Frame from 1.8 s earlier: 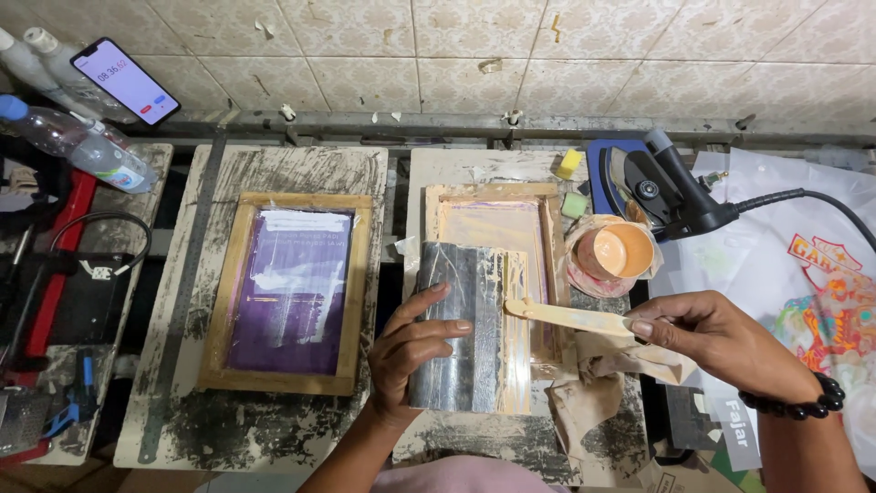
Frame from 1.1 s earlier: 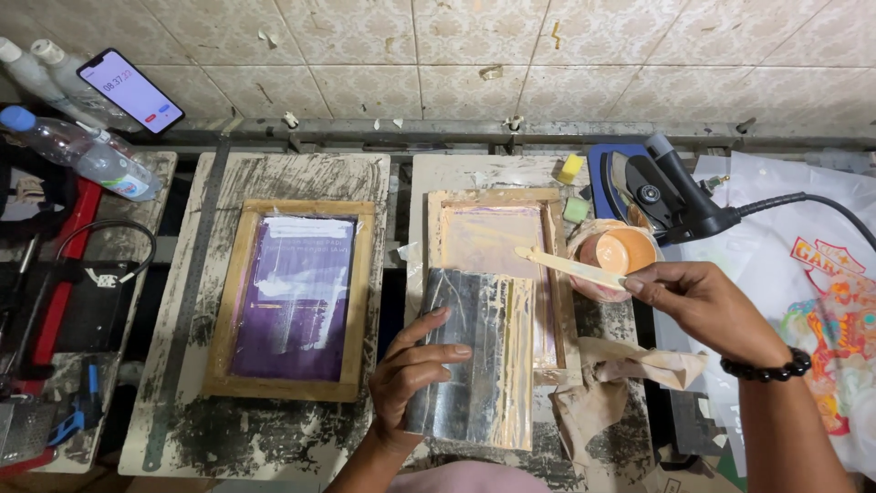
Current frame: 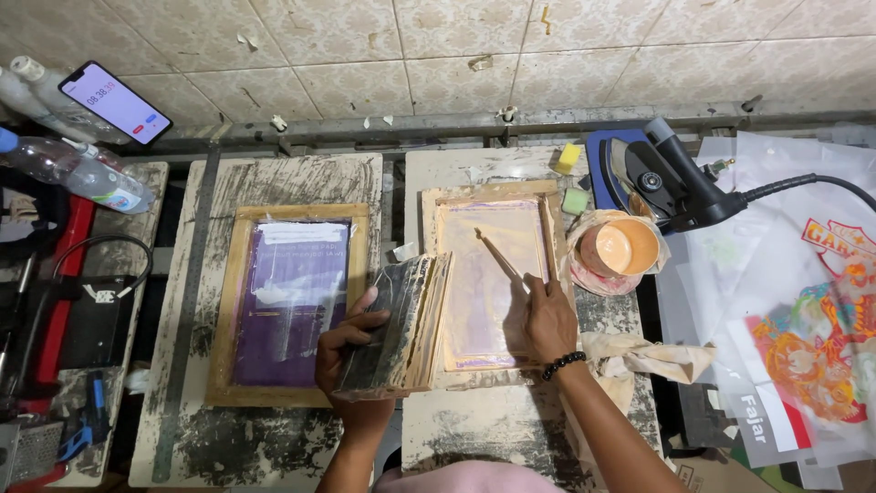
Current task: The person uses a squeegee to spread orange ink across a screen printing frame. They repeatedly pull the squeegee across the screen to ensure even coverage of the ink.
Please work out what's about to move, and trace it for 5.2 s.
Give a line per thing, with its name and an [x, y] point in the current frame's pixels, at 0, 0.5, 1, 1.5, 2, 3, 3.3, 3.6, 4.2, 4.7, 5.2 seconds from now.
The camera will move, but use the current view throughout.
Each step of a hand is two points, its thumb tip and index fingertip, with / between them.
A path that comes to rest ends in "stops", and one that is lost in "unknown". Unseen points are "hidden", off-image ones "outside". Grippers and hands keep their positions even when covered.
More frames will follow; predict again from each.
cream ink spatula: [513, 268] [516, 270] [521, 282] [530, 305] [527, 277] [549, 298] [539, 298] [527, 291] [520, 277] stops
left hand: [379, 338]/[369, 342] [381, 341]/[372, 342] [407, 374]/[380, 346] [406, 377]/[381, 343] [388, 343]/[381, 344] [408, 382]/[381, 347] [414, 376]/[381, 344] [390, 341]/[383, 343] [391, 338]/[383, 343] [400, 339]/[388, 339] [398, 344]/[387, 345]
right hand: [531, 295]/[528, 278] [545, 314]/[530, 285] [530, 328]/[527, 296] [538, 333]/[536, 337] [533, 306]/[534, 279] [570, 338]/[557, 320] [567, 341]/[554, 320] [543, 332]/[548, 306] [540, 315]/[535, 301] [532, 303]/[542, 328] [543, 323]/[532, 293]

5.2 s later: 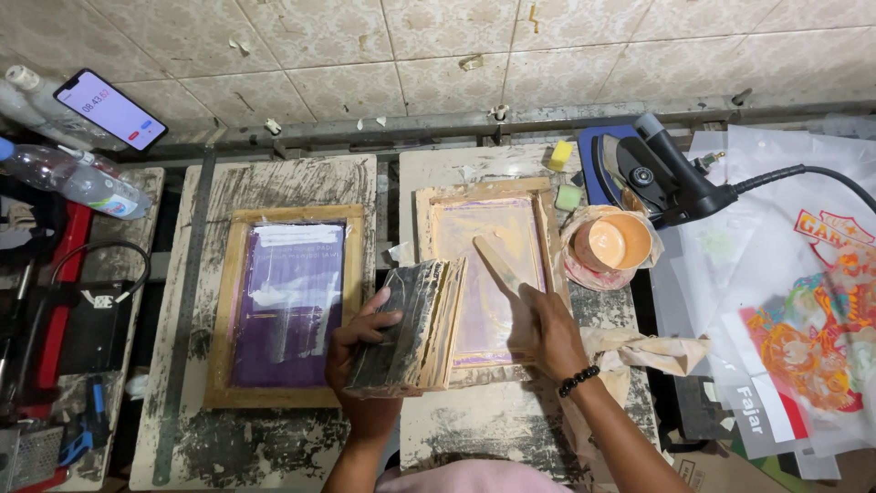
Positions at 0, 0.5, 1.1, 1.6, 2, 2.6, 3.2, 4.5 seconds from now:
metal-handled squeegee: [408, 327] [412, 324] [402, 324] [416, 326] [455, 316] [467, 300] [469, 207] [469, 210]
cream ink spatula: [512, 277] [499, 272] [506, 289] [580, 305] [640, 253] [632, 267] stops
left hand: [392, 339]/[381, 340] [385, 336]/[382, 336] [392, 338]/[375, 337] [405, 342]/[390, 336] [458, 340]/[451, 341] [465, 297]/[430, 312] [453, 324]/[445, 320] [438, 316]/[445, 316]
right hand: [539, 318]/[527, 289] [529, 313]/[510, 277] [541, 333]/[521, 297] [612, 356]/[601, 319] [654, 271]/[657, 277] [501, 323]/[472, 286] [485, 215]/[483, 211] [478, 209]/[477, 208]

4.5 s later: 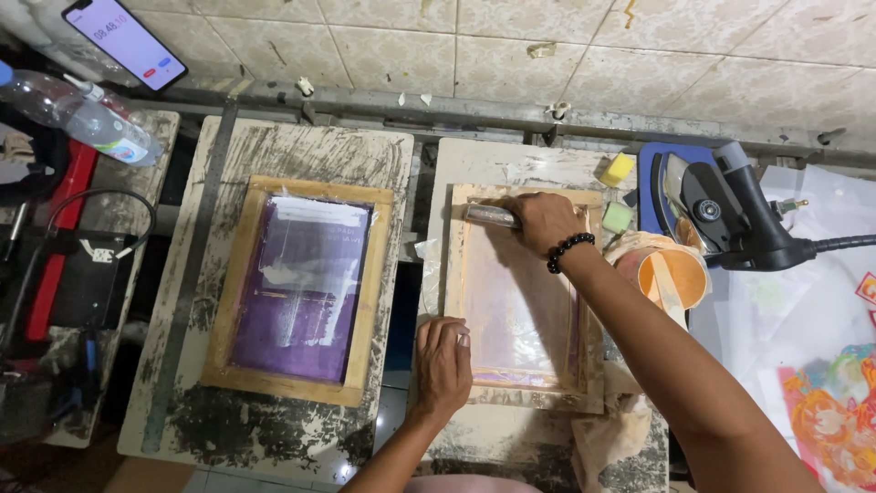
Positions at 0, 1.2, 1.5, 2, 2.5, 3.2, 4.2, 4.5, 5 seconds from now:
metal-handled squeegee: [506, 219] [503, 281] [501, 309] [493, 342] [530, 322] [523, 264] [517, 259] [521, 307] [520, 292]
left hand: [461, 337]/[468, 336] [439, 343]/[452, 345] [434, 343]/[448, 340] [433, 341]/[447, 336] [432, 340]/[447, 332] [439, 339]/[449, 337] [441, 337]/[448, 337] [441, 339]/[449, 339] [445, 341]/[451, 344]
right hand: [516, 220]/[515, 218] [517, 294]/[517, 286] [516, 321]/[515, 315] [517, 355]/[518, 350] [530, 341]/[532, 325] [532, 279]/[524, 256] [527, 271]/[523, 264] [539, 315]/[534, 309] [536, 297]/[530, 295]

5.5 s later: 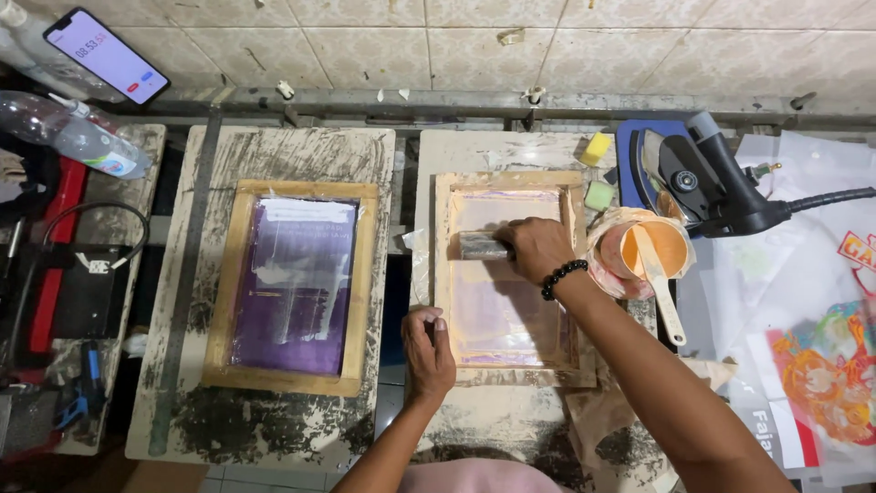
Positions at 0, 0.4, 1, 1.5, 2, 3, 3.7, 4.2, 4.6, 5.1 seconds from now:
metal-handled squeegee: [498, 245] [508, 263] [510, 221] [495, 287] [503, 272] [501, 244] [517, 225] [519, 280] [508, 312] [545, 272]
right hand: [514, 255]/[510, 250] [524, 275]/[514, 261] [521, 231]/[516, 225] [503, 288]/[500, 284] [518, 270]/[502, 257] [506, 260]/[500, 230] [533, 230]/[526, 223] [535, 286]/[534, 282] [512, 333]/[511, 321] [560, 282]/[569, 267]

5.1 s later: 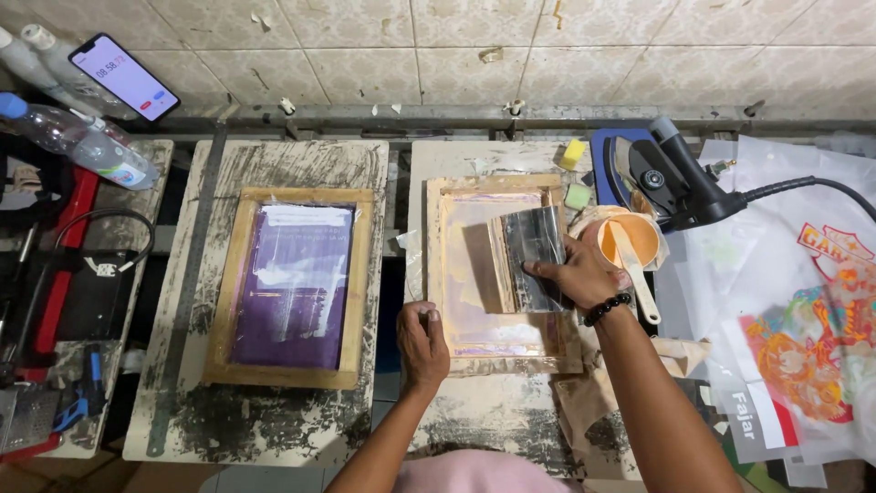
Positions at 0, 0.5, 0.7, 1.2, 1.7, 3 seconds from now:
metal-handled squeegee: [528, 260] [489, 232] [484, 243] [485, 223] [490, 268] [489, 243]
right hand: [541, 268]/[550, 255] [494, 236]/[492, 234] [488, 249]/[483, 241] [497, 226]/[494, 228] [505, 276]/[499, 271] [497, 251]/[489, 244]

